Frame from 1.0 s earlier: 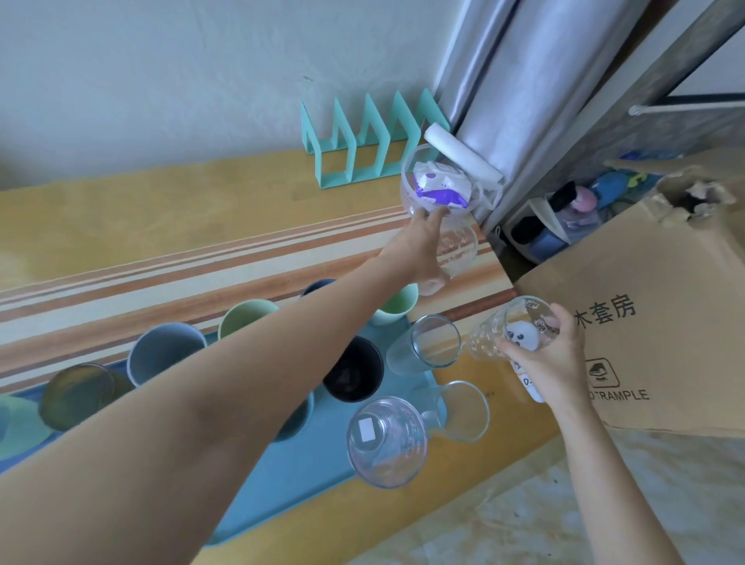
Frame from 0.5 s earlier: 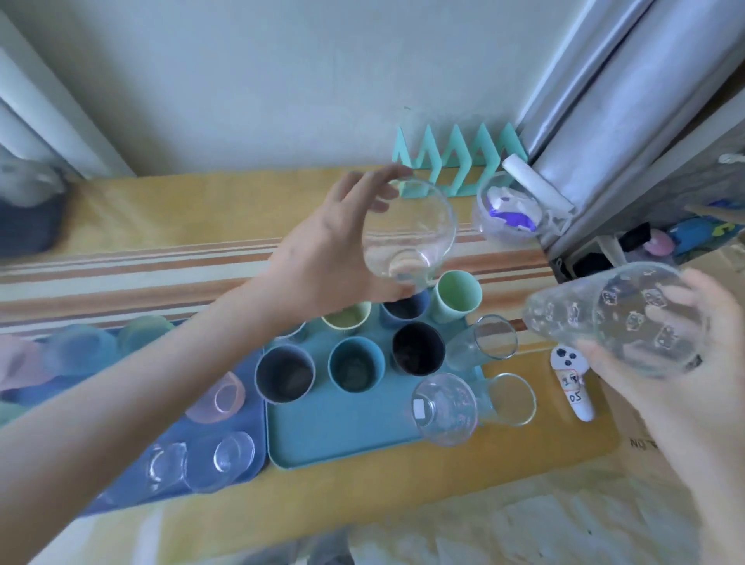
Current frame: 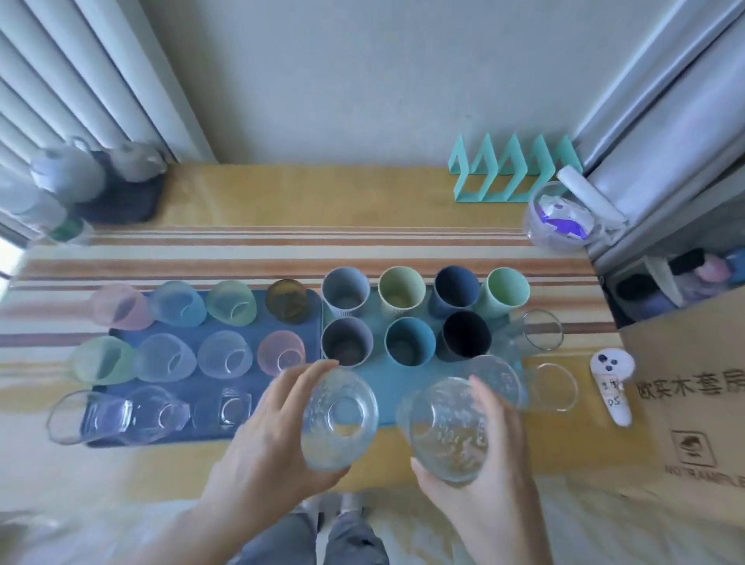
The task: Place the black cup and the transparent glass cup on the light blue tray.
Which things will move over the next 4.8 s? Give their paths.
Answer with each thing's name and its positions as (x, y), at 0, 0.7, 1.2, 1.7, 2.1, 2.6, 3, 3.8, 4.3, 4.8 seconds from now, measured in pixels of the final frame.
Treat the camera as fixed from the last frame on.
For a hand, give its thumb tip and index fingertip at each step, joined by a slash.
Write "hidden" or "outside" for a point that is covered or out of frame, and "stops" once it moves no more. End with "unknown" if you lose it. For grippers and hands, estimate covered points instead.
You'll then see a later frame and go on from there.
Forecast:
plain clear glass cup: (339, 418) (349, 413) (354, 408) (358, 399) stops
clear glass cup with white printed pattern: (447, 428) (415, 405) (417, 397) stops
left hand: (351, 470)/(340, 364) (356, 443)/(344, 373) (368, 428)/(349, 364) (367, 429)/(351, 356) (359, 428)/(352, 354) (349, 383)/(334, 341) (330, 324)/(322, 311) (321, 326)/(321, 343) (320, 299)/(319, 300) (365, 305)/(353, 261)
right hand: (433, 471)/(484, 381) (381, 421)/(443, 379) (385, 409)/(444, 372) (388, 412)/(443, 373) (391, 414)/(443, 372) (409, 374)/(447, 341) (385, 346)/(422, 320) (383, 348)/(419, 329) (391, 306)/(423, 270) (385, 302)/(404, 264)

